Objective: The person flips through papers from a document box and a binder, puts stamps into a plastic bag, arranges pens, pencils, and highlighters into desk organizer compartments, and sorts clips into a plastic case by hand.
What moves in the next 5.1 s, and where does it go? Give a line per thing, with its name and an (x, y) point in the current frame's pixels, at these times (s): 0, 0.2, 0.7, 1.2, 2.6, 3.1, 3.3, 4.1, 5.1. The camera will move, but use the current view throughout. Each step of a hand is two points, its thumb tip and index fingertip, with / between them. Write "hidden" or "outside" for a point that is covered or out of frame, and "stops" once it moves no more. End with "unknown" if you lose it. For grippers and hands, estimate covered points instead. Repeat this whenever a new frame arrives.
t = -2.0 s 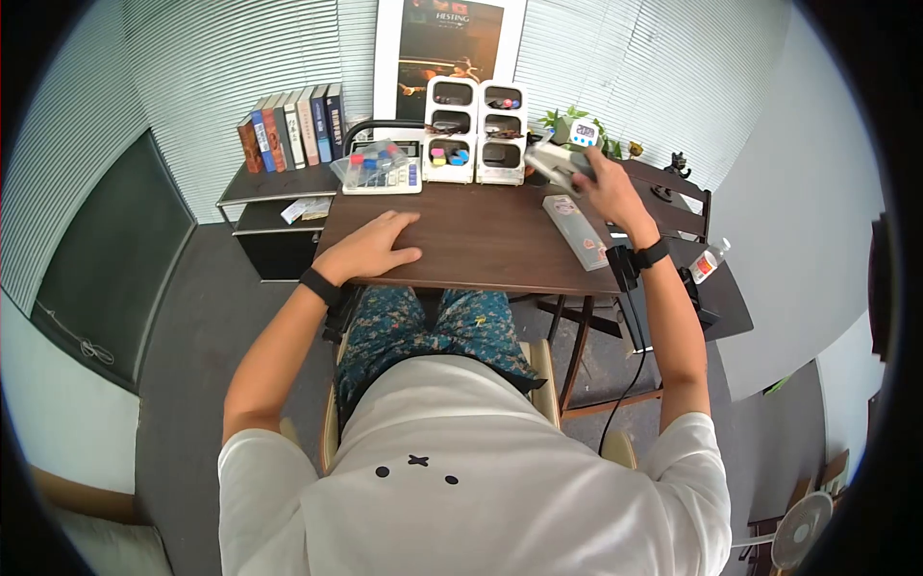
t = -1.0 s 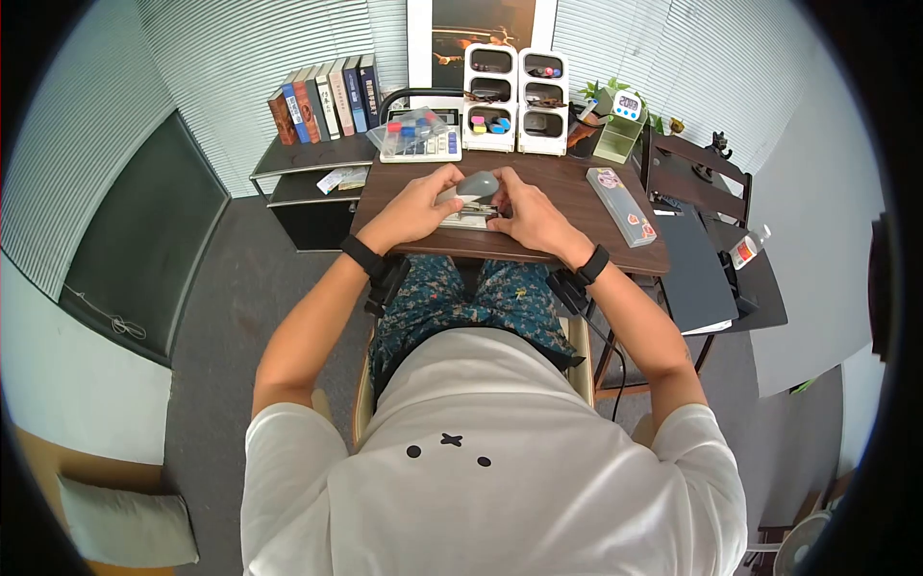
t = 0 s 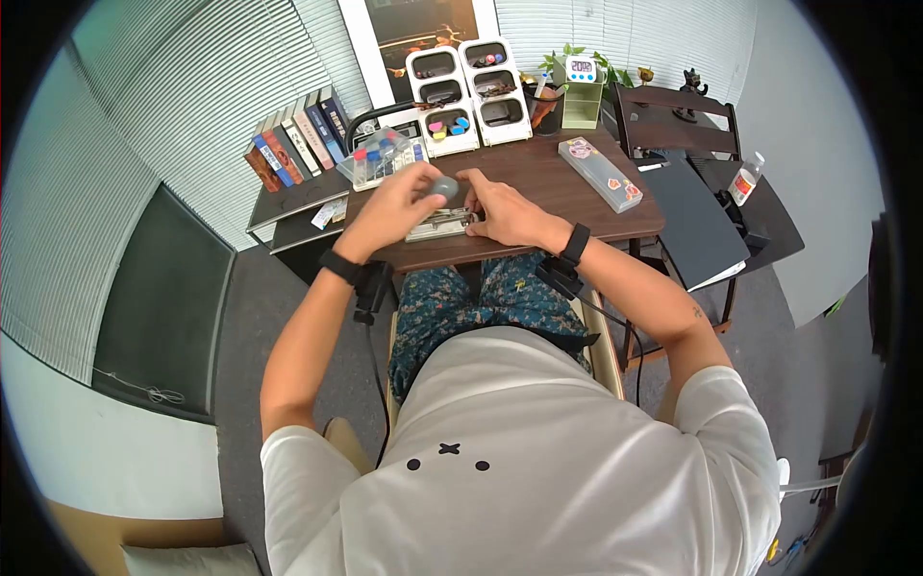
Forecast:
grey and cream stapler: (443, 210) (453, 215) (445, 209) (452, 197) (468, 203) (467, 203) (470, 197) (463, 189) (379, 165)
left hand: (440, 198)/(439, 178) (447, 234)/(443, 205) (440, 222)/(437, 194) (407, 271)/(401, 217) (403, 276)/(404, 218) (403, 276)/(404, 218) (404, 276)/(405, 218) (417, 240)/(406, 199) (399, 178)/(389, 181)
right hand: (471, 230)/(461, 177) (467, 235)/(460, 187) (452, 240)/(454, 210) (450, 224)/(463, 206) (451, 214)/(472, 213) (450, 213)/(472, 214) (450, 206)/(473, 209) (445, 167)/(459, 199) (467, 195)/(476, 197)

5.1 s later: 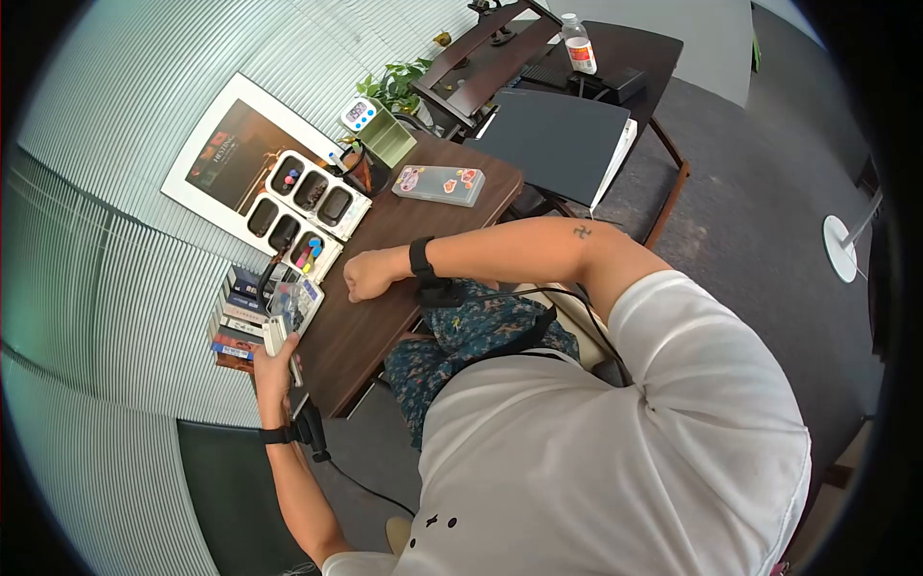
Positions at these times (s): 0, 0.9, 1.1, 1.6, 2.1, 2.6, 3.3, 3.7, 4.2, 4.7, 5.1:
grey and cream stapler: (275, 337) (274, 338) (276, 338) (283, 340) (286, 342) (335, 312) (337, 305) (344, 283) (439, 134) (426, 149) (428, 152)
left hand: (294, 335)/(292, 339) (293, 333)/(290, 340) (297, 333)/(293, 343) (303, 336)/(299, 344) (306, 337)/(301, 348) (352, 328)/(344, 314) (347, 322)/(342, 300) (334, 307)/(329, 280) (301, 324)/(302, 317) (286, 320)/(261, 300) (276, 319)/(265, 314)
right hand: (351, 301)/(362, 293) (358, 305)/(361, 298) (358, 305)/(363, 299) (359, 306)/(361, 299) (359, 305)/(361, 299) (342, 322)/(318, 293) (345, 306)/(318, 296) (349, 273)/(321, 264) (438, 145)/(438, 127) (421, 153)/(424, 138) (366, 192)/(348, 180)

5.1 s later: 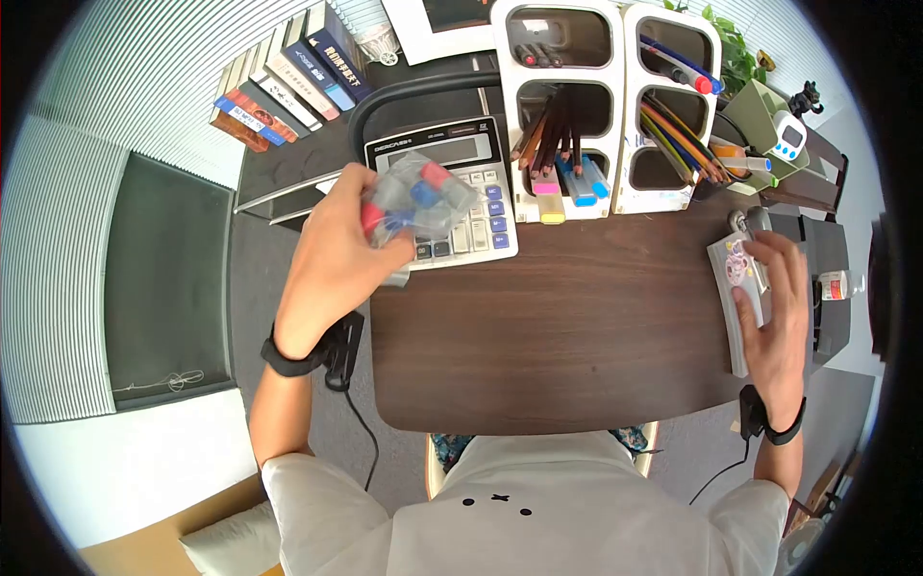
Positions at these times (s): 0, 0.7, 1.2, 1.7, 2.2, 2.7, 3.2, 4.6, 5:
clear zip plastic bag: (414, 202) (598, 305) (606, 309) (633, 286) (633, 296) (632, 299) (627, 307) (609, 325) (602, 316)
red-capped stamp: (437, 177) (628, 272) (637, 267) (675, 278) (682, 299) (684, 299) (683, 303) hidden (603, 304)
blue-capped stamp: (423, 192) (613, 287) (627, 286) (657, 292) hidden hidden hidden hidden hidden
blue-capped stamp: (401, 222) (602, 314) (617, 314) hidden hidden hidden hidden (562, 341) (558, 331)
red-capped stamp: (374, 220) (573, 309) (593, 310) (624, 299) hidden hidden hidden hidden hidden
left hand: (404, 239)/(379, 198) (567, 343)/(598, 269) (545, 351)/(578, 310) (595, 331)/(579, 328) (606, 329)/(607, 318) (607, 329)/(605, 321) (609, 341)/(603, 336) (616, 367)/(618, 336) (550, 363)/(590, 274)
right hand: (745, 291)/(755, 249) (661, 303)/(660, 291) (622, 367)/(630, 341) (628, 353)/(646, 347) (620, 356)/(636, 346) (623, 350)/(629, 348) (622, 354)/(623, 353) (669, 348)/(649, 324) (643, 335)/(631, 296)

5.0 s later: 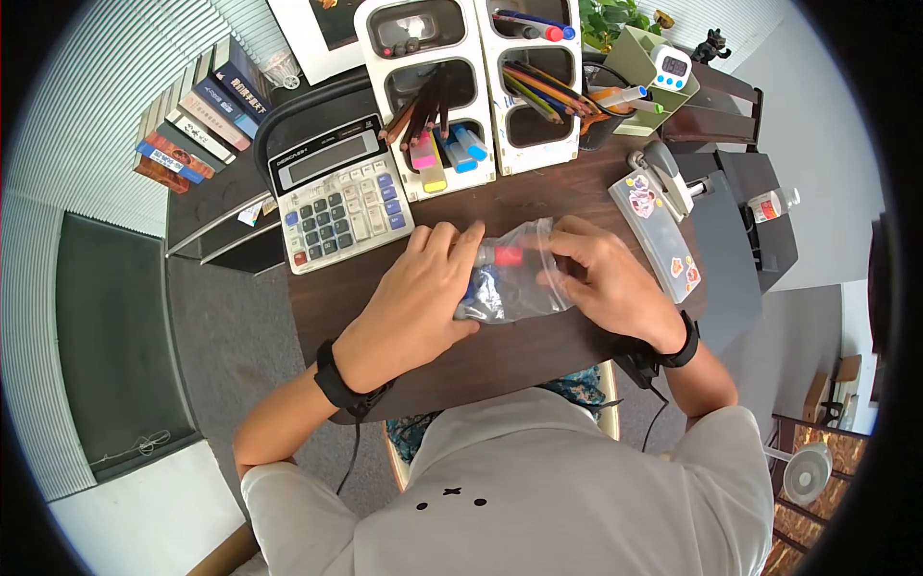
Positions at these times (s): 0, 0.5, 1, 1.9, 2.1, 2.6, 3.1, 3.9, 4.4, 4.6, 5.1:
clear zip plastic bag: (512, 274) (503, 276) (491, 267) (460, 276) (464, 289) (469, 309) (426, 321) (452, 314) (432, 306) (431, 319) (410, 328)
red-capped stamp: (503, 256) (518, 271) (524, 266) (529, 238) (530, 237) (533, 234) stops
blue-capped stamp: hidden hidden (469, 276) (439, 283) (458, 289) (494, 297) (512, 270) hidden hidden hidden hidden
blue-capped stamp: (467, 292) (456, 310) (446, 302) (413, 315) (427, 325) (444, 343) (394, 349) (446, 336) (426, 326) (440, 332) (412, 309)
left hand: (467, 325)/(482, 230) (468, 326)/(467, 265) (467, 323)/(456, 250) (431, 339)/(425, 259) (443, 347)/(441, 268) (453, 368)/(447, 266) (406, 379)/(391, 292) (430, 365)/(409, 297) (393, 364)/(363, 301) (392, 363)/(371, 298) (376, 349)/(365, 323)
right hand: (551, 277)/(528, 242) (545, 276)/(539, 256) (536, 273)/(528, 255) (536, 265)/(518, 247) (505, 298)/(479, 274) (491, 320)/(482, 295) (520, 284)/(515, 256) (489, 339)/(468, 302) (491, 302)/(481, 295) (476, 353)/(465, 300) (448, 387)/(411, 349)

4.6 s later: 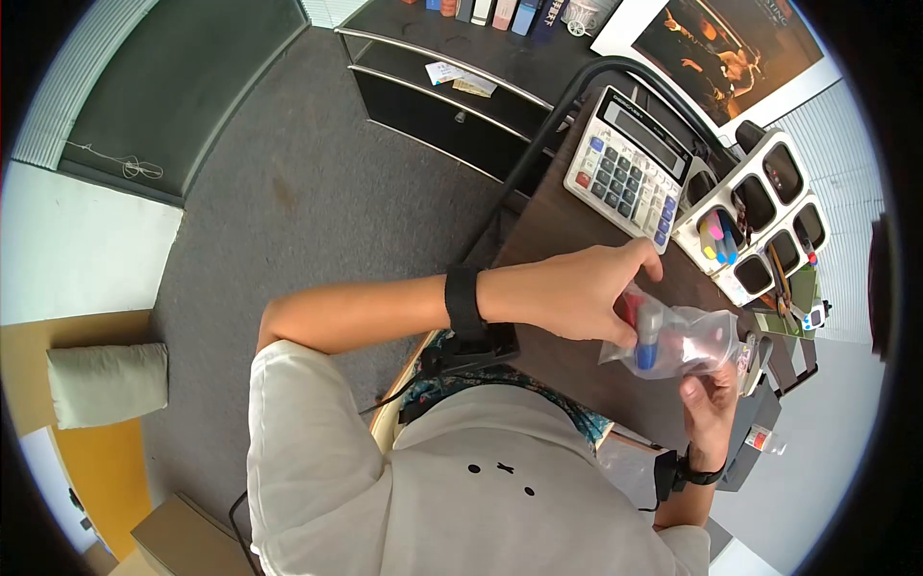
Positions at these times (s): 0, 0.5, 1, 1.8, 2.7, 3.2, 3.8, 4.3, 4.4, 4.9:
clear zip plastic bag: (678, 338) (666, 333) (645, 307) (637, 309) (659, 331) (654, 331) (662, 340) (634, 320) (636, 322) (672, 364)
blue-capped stamp: (648, 346) (638, 311) (688, 345) (681, 326) stops
red-capped stamp: (630, 310) (624, 298) (600, 262) (597, 268) (627, 294) (637, 299) (652, 351) (697, 371) (688, 362) (691, 361)
left hand: (624, 342)/(646, 282) (623, 322)/(633, 297) (600, 292)/(617, 278) (590, 285)/(617, 267) (639, 276)/(634, 275) (637, 264)/(640, 262) (638, 277)/(652, 271) (648, 279)/(624, 271) (648, 285)/(628, 278) (677, 310)/(664, 318)
right hand: (686, 384)/(685, 341) (633, 391)/(642, 345) (703, 347)/(716, 352) (689, 339)/(705, 316) (677, 376)/(673, 349) (632, 403)/(664, 330) (642, 394)/(664, 346) (689, 380)/(707, 368) (686, 373)/(699, 359) (701, 383)/(712, 367)

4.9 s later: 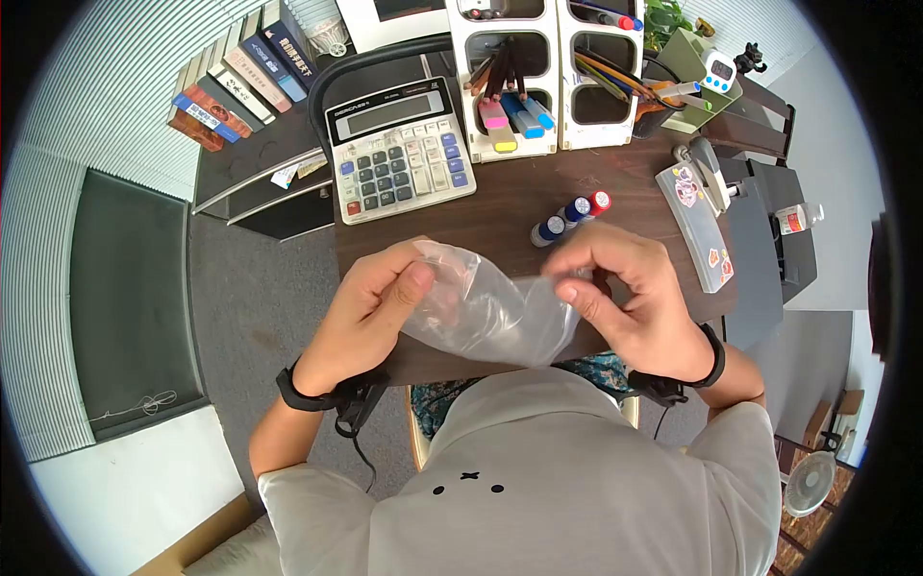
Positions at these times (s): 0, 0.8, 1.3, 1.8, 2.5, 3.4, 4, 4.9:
clear zip plastic bag: (489, 310) (438, 287) (465, 270) (451, 265) (458, 210) (453, 240) (517, 267) (524, 278)
blue-capped stamp: (548, 230) (548, 230) (548, 230) hidden hidden (544, 234) (544, 267) (507, 275)
red-capped stamp: (576, 258) (578, 253) (578, 265) (570, 268) (507, 236) (457, 256) hidden hidden
left hand: (430, 268)/(457, 271) (389, 250)/(405, 271) (401, 244)/(427, 247) (386, 239)/(423, 238) (465, 267)/(433, 237) (425, 238)/(404, 269) (499, 267)/(474, 279) (500, 279)/(477, 285)
right hand: (562, 292)/(561, 266) (591, 270)/(592, 245) (580, 287)/(594, 254) (569, 285)/(576, 254) (531, 251)/(529, 233) (577, 252)/(560, 210) (585, 291)/(580, 258) (591, 227)/(584, 199)

